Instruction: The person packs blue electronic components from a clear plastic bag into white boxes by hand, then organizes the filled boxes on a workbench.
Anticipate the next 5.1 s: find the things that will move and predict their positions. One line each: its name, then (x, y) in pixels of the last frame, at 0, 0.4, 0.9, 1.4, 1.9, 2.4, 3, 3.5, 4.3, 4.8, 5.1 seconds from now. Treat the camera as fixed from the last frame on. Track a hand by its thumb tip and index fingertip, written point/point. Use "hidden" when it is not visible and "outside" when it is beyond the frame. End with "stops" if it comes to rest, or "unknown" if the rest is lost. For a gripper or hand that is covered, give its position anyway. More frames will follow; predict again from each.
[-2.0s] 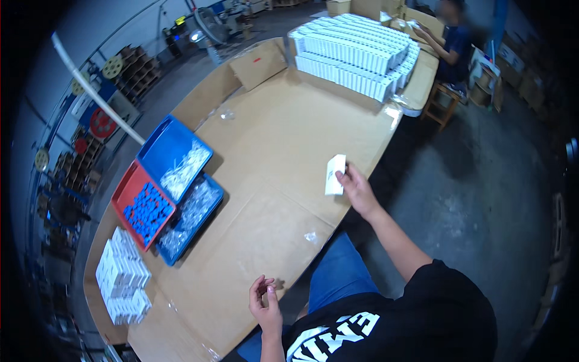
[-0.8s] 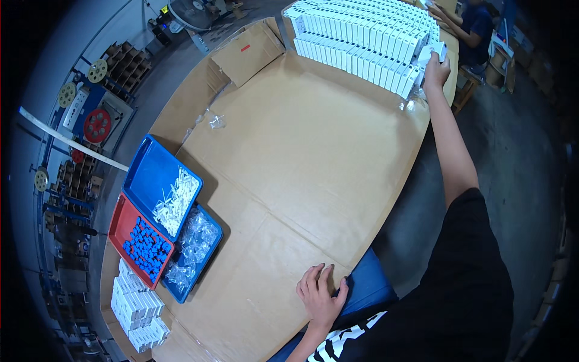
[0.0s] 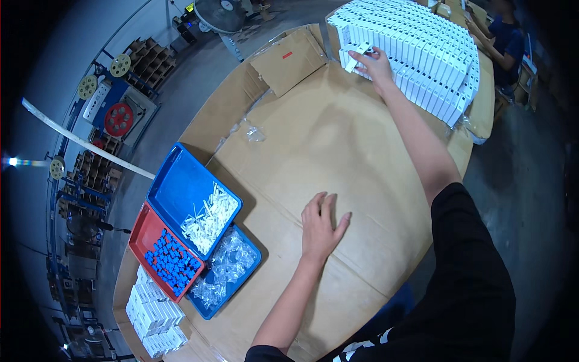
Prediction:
small white box: (357, 57) (355, 35) (349, 34) (359, 36) (345, 38) stops
small white box: hidden hidden hidden hidden hidden hidden (136, 278) (143, 267) (121, 287) (257, 338) outside
left hand: (347, 215)/(332, 196) (352, 218)/(333, 198) (352, 218)/(333, 199) (358, 214)/(338, 196) (353, 217)/(342, 205) (265, 355)/(258, 352) (225, 356)/(212, 350) (232, 357)/(217, 348) (226, 353)/(212, 347) (238, 346)/(254, 336) (263, 350)/(293, 335)
right hand: (353, 50)/(367, 49) (339, 40)/(365, 30) (338, 41)/(355, 29) (355, 43)/(366, 33) (381, 241)/(388, 251) (304, 299)/(305, 295) (142, 269)/(142, 263) (149, 267)/(153, 259) (128, 280)/(125, 267) (257, 319)/(248, 312) (281, 350)/(271, 336)

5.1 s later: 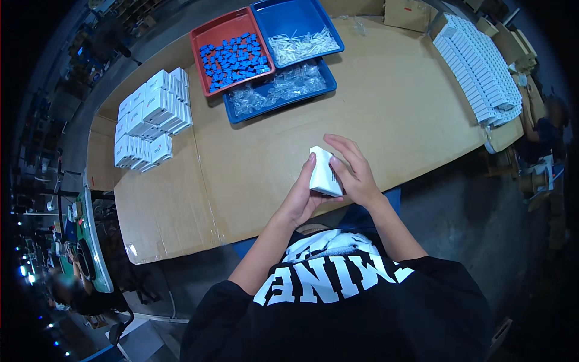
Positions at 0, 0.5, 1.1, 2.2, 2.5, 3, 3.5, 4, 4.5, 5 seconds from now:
small white box: (324, 172) (315, 177) (304, 171) (285, 159) (281, 153) (281, 155) (270, 156) (254, 160) (246, 154) (264, 159)
left hand: (311, 154)/(334, 161) (302, 164)/(321, 165) (294, 160)/(312, 159) (284, 156)/(274, 142) (278, 151)/(268, 139) (282, 157)/(270, 138) (281, 170)/(255, 140) (258, 180)/(247, 144) (244, 169)/(239, 134) (245, 147)/(276, 139)
right hand: (331, 160)/(325, 144) (310, 196)/(309, 156) (310, 190)/(303, 155) (293, 170)/(290, 148) (291, 168)/(287, 147) (295, 170)/(286, 147) (281, 155)/(275, 152) (261, 170)/(258, 150) (259, 157)/(253, 137) (269, 187)/(253, 143)

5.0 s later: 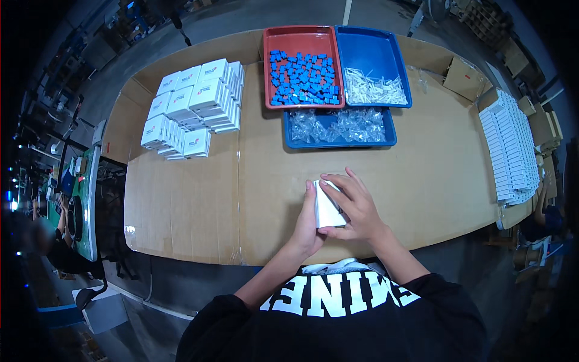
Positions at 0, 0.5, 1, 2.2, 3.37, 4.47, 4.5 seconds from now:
small white box: (327, 205) (329, 196) (318, 195) (324, 199) (317, 195) (323, 245) (323, 247)
left hand: (306, 183)/(335, 182) (301, 189)/(331, 186) (314, 193)/(316, 182) (318, 195)/(329, 195) (304, 207)/(309, 171) (331, 267)/(315, 215) (328, 267)/(314, 218)
right hand: (321, 231)/(320, 185) (332, 221)/(329, 174) (331, 218)/(328, 190) (335, 214)/(332, 194) (325, 221)/(325, 194) (326, 253)/(327, 223) (321, 258)/(326, 225)

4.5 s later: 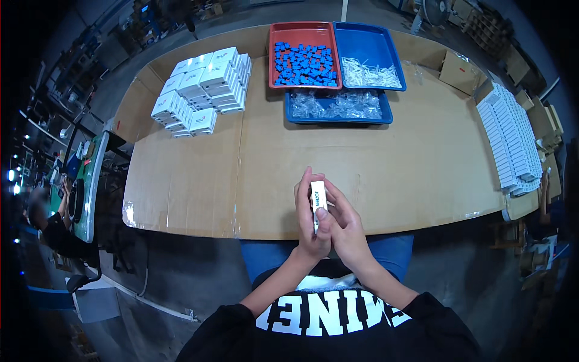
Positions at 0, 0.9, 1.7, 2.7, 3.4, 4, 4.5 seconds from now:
small white box: (318, 201) (330, 214) (338, 211) (323, 207) (319, 210) (332, 215) (321, 212)
left hand: (323, 215)/(309, 172) (336, 247)/(316, 187) (313, 203)/(343, 205) (322, 204)/(332, 207) (317, 207)/(327, 212) (335, 234)/(314, 186) (314, 217)/(314, 190)
right hand: (316, 212)/(322, 183) (351, 231)/(343, 199) (333, 236)/(343, 194) (332, 228)/(334, 206) (328, 230)/(330, 210) (329, 223)/(332, 201) (325, 233)/(329, 208)

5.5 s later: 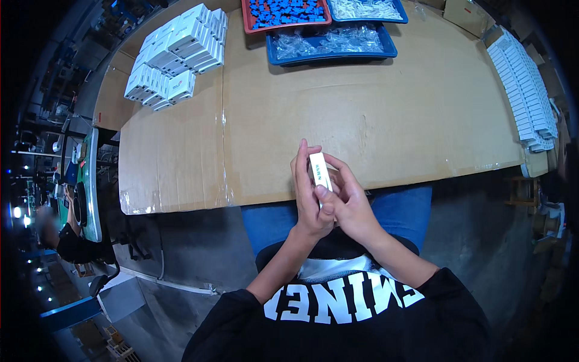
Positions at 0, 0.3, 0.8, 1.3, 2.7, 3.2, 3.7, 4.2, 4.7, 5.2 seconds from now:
small white box: (320, 176) (316, 185) (321, 183) (339, 187) (317, 164) (316, 168) (319, 164) (323, 173) (310, 168) (312, 169)
left hand: (328, 205)/(303, 144) (311, 218)/(307, 154) (323, 218)/(309, 151) (313, 156)/(352, 161) (314, 157)/(319, 153) (311, 161)/(324, 162) (319, 160)/(306, 137) (308, 162)/(312, 142) (297, 171)/(301, 143) (299, 168)/(300, 133)
right hand: (317, 186)/(321, 157) (318, 197)/(320, 161) (332, 190)/(329, 157) (328, 217)/(338, 161) (332, 187)/(329, 159) (329, 188)/(327, 163) (345, 177)/(332, 157) (327, 188)/(328, 157) (320, 194)/(317, 164) (327, 183)/(321, 157)

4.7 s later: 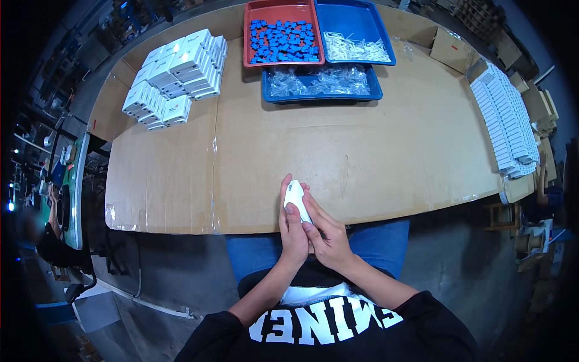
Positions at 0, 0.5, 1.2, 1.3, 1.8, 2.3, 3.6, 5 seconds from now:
small white box: (297, 202) (298, 203) (302, 215) (301, 215) (300, 199) (321, 217) (306, 197) (302, 196)
left hand: (285, 204)/(289, 177) (288, 202)/(289, 168) (290, 233)/(297, 188) (289, 231)/(297, 190) (292, 213)/(290, 172) (301, 193)/(332, 195) (307, 198)/(311, 188) (294, 203)/(287, 173)
right hand: (305, 226)/(304, 198) (312, 217)/(307, 192) (303, 225)/(308, 193) (304, 224)/(308, 192) (316, 219)/(316, 188) (312, 240)/(319, 201) (319, 217)/(317, 196) (307, 223)/(308, 195)

